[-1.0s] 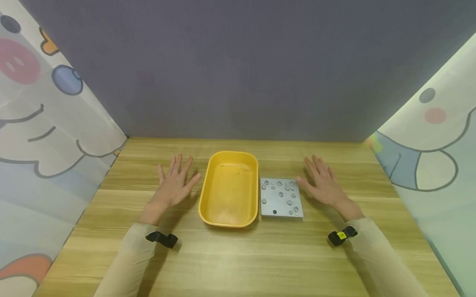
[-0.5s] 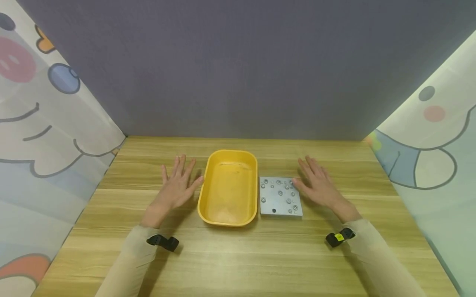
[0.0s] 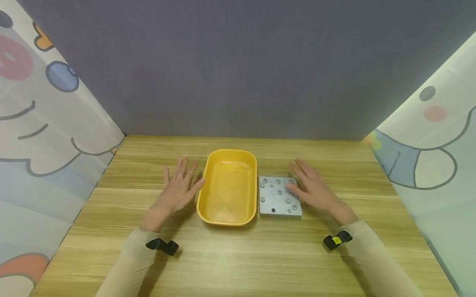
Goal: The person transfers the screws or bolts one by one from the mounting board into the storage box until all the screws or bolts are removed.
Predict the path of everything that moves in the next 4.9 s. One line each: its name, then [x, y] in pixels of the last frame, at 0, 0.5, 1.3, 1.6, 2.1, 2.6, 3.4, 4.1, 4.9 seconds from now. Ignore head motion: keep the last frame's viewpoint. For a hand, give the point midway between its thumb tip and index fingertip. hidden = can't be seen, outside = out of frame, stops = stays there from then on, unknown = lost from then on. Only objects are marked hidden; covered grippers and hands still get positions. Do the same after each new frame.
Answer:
left hand: [197, 172] [200, 178] [201, 181] [201, 182] stops
right hand: [291, 177] [284, 182] [280, 193] [279, 196] [279, 197] [279, 197] [280, 196] [280, 194] [274, 190]

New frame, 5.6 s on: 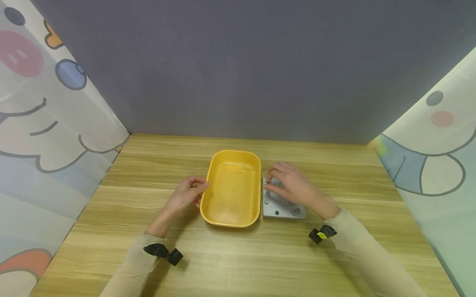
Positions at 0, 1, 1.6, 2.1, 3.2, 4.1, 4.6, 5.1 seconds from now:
small silver bolt: [266, 189] [250, 189] [244, 193] [246, 196] hidden hidden [249, 202] [249, 202]
right hand: [267, 188] [250, 189] [244, 194] [245, 199] [244, 202] [242, 201] [243, 197] [246, 197]

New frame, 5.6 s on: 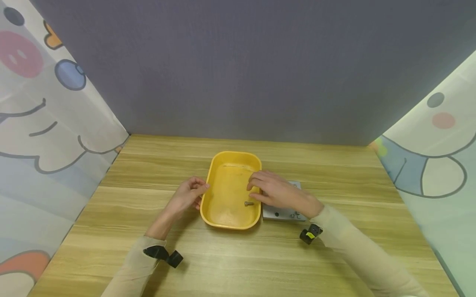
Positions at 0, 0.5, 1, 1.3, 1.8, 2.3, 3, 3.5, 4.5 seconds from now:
right hand: [248, 196] [251, 196] [254, 194] [258, 192] [262, 192] [266, 188] [268, 186] stops

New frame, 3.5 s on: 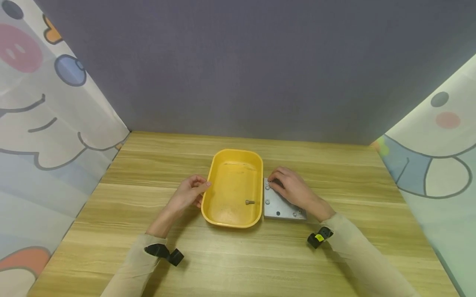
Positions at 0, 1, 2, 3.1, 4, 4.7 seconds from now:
small silver bolt: [270, 181] [270, 180] [269, 179] [262, 176] [249, 178] [244, 186]
right hand: [270, 185] [270, 183] [269, 181] [261, 176] [248, 179] [244, 190]

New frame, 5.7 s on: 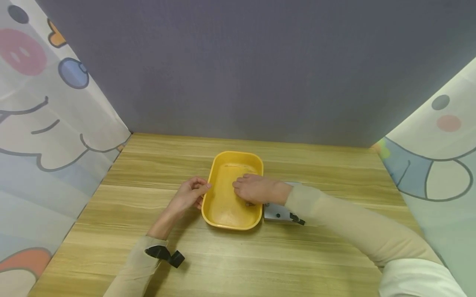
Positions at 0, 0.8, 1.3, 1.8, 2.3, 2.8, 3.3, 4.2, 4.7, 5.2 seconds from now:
right hand: [241, 200] [241, 198] [240, 199] [242, 196] [250, 196] [258, 190] [265, 189] [276, 194] stops

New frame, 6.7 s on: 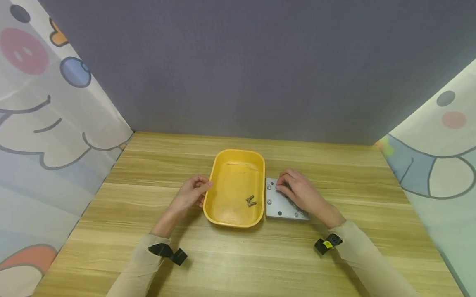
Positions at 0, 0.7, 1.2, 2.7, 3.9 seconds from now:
small silver bolt: [279, 185] [277, 183] [273, 181] [259, 179] [249, 185]
right hand: [279, 189] [277, 186] [273, 184] [259, 180] [249, 189]

